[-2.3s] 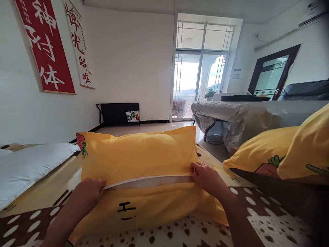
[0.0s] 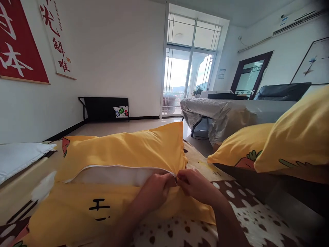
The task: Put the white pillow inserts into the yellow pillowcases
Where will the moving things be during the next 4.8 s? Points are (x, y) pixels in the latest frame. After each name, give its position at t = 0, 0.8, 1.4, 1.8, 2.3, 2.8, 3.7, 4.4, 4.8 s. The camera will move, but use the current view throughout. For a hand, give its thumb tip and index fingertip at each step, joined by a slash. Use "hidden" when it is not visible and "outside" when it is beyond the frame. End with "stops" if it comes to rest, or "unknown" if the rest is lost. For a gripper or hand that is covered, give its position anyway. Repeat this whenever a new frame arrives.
left hand: (170, 183)/(176, 190) (167, 177)/(170, 179) (170, 179)/(172, 186) (168, 179)/(170, 186) (145, 177)/(145, 185) (174, 184)/(179, 189) (165, 184)/(169, 190) (160, 183)/(157, 192) (154, 178)/(156, 182)
right hand: (180, 181)/(183, 189) (177, 180)/(181, 188) (176, 180)/(180, 188) (178, 180)/(182, 188) (177, 180)/(182, 188) (178, 180)/(182, 188) (167, 173)/(173, 178) (166, 168)/(172, 174) (166, 168)/(171, 174)

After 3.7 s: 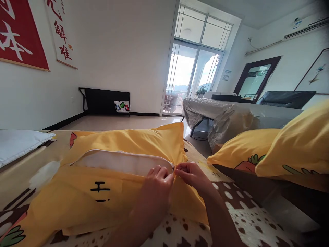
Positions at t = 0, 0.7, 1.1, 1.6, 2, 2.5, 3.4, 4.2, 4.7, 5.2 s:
left hand: (169, 181)/(172, 187) (164, 180)/(160, 188) (158, 174)/(160, 179) (151, 168)/(154, 171) (168, 174)/(172, 177) (165, 170)/(168, 176) (163, 170)/(168, 173) (165, 170)/(164, 179) (166, 169)/(165, 179) (162, 167)/(161, 176)
right hand: (172, 171)/(177, 176) (171, 166)/(176, 172) (171, 166)/(175, 172) (169, 168)/(171, 173) (168, 169)/(172, 175) (168, 171)/(171, 176) (167, 170)/(171, 177) (166, 173)/(171, 181) (168, 173)/(166, 177) (172, 169)/(172, 175)

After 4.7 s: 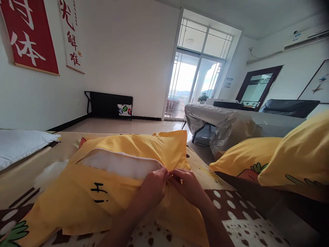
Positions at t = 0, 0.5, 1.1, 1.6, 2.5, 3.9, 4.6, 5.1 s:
pillow in yellow "Hi" pillowcase: (124, 176) (125, 176) (125, 177) (127, 178) (131, 175) (150, 179) (142, 185) (148, 185)
left hand: (168, 174)/(167, 183) (164, 172)/(163, 180) (160, 171)/(161, 180) (159, 169)/(159, 178) (153, 165)/(154, 172) (147, 164)/(146, 171) (141, 184)/(143, 195) (126, 176)/(123, 187)
right hand: (170, 178)/(168, 181) (173, 174)/(174, 180) (167, 173)/(164, 173) (170, 171)/(171, 176) (181, 161)/(182, 165) (174, 169)/(169, 168) (151, 183)/(145, 179) (146, 189)/(149, 189)

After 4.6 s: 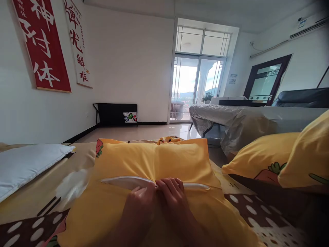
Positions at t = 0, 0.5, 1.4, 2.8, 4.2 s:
pillow in yellow "Hi" pillowcase: (153, 191) (159, 191) (192, 167) (170, 167) (174, 167)
left hand: (152, 189)/(155, 200) (137, 182)/(135, 193) (143, 214)/(146, 207) (131, 183)/(135, 183) (122, 171)/(122, 174)
right hand: (161, 188)/(155, 185) (158, 194)/(161, 194) unknown

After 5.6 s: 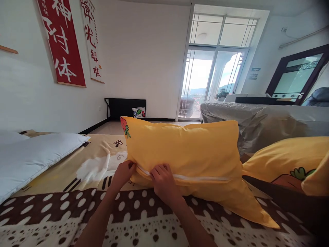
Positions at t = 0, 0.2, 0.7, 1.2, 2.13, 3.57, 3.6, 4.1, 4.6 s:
pillow in yellow "Hi" pillowcase: (184, 163) (183, 163) (184, 163) (185, 163) (205, 191) (154, 207) (154, 201) (154, 202) (157, 199)
left hand: (134, 164)/(133, 170) (133, 164)/(132, 170) (132, 165)/(131, 169) (127, 166)/(126, 173) (107, 151)/(112, 140) (95, 165)/(95, 163) (99, 164)/(101, 160) (143, 168)/(144, 164) (111, 169)/(115, 166)
right hand: (154, 174)/(152, 178) (154, 175)/(152, 179) (154, 177)/(150, 181) (155, 179)/(151, 183) (137, 232)/(135, 220) (219, 175)/(218, 179) (215, 173)/(214, 175) (164, 176)/(159, 172) unknown

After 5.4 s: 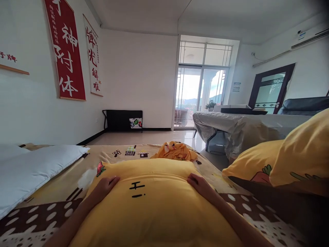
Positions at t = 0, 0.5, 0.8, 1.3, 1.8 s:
pillow in yellow "Hi" pillowcase: (155, 196) (154, 198) (152, 202) stops
left hand: (119, 176)/(113, 186) (145, 165)/(147, 159) (150, 176)/(151, 170) (111, 176)/(112, 171) (126, 190)/(130, 174)
right hand: (188, 178)/(192, 183) (160, 167)/(158, 159) (155, 175)/(156, 169) (185, 173)/(183, 168) (194, 180)/(192, 170)

